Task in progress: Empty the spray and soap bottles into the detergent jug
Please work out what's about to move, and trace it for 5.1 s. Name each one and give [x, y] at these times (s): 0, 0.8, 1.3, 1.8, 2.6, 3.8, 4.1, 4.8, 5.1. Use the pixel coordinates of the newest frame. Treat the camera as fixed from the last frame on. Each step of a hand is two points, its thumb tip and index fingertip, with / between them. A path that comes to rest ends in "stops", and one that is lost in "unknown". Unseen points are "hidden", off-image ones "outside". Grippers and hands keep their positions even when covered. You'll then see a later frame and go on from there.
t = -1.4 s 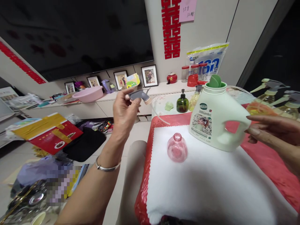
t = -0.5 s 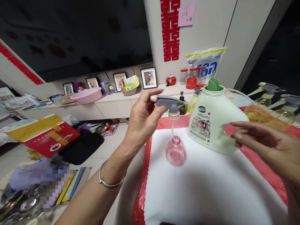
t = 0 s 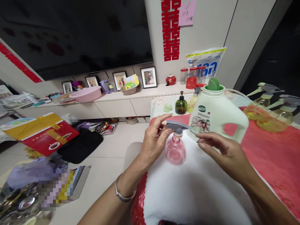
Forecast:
left hand: [173, 128]/[171, 115] [168, 128]/[164, 115] [166, 149]/[166, 142] [177, 146]/[172, 134] [174, 139]/[173, 135] [178, 140]/[178, 134] [177, 139]/[174, 135] [174, 139]/[178, 136] [177, 142]/[178, 136]
right hand: [201, 143]/[197, 137] [172, 135]/[171, 135] [173, 138]/[173, 137] [175, 140]/[174, 135] [175, 140]/[174, 136] [179, 141]/[177, 134] [178, 141]/[175, 136] [177, 142]/[176, 138] [178, 143]/[179, 139]

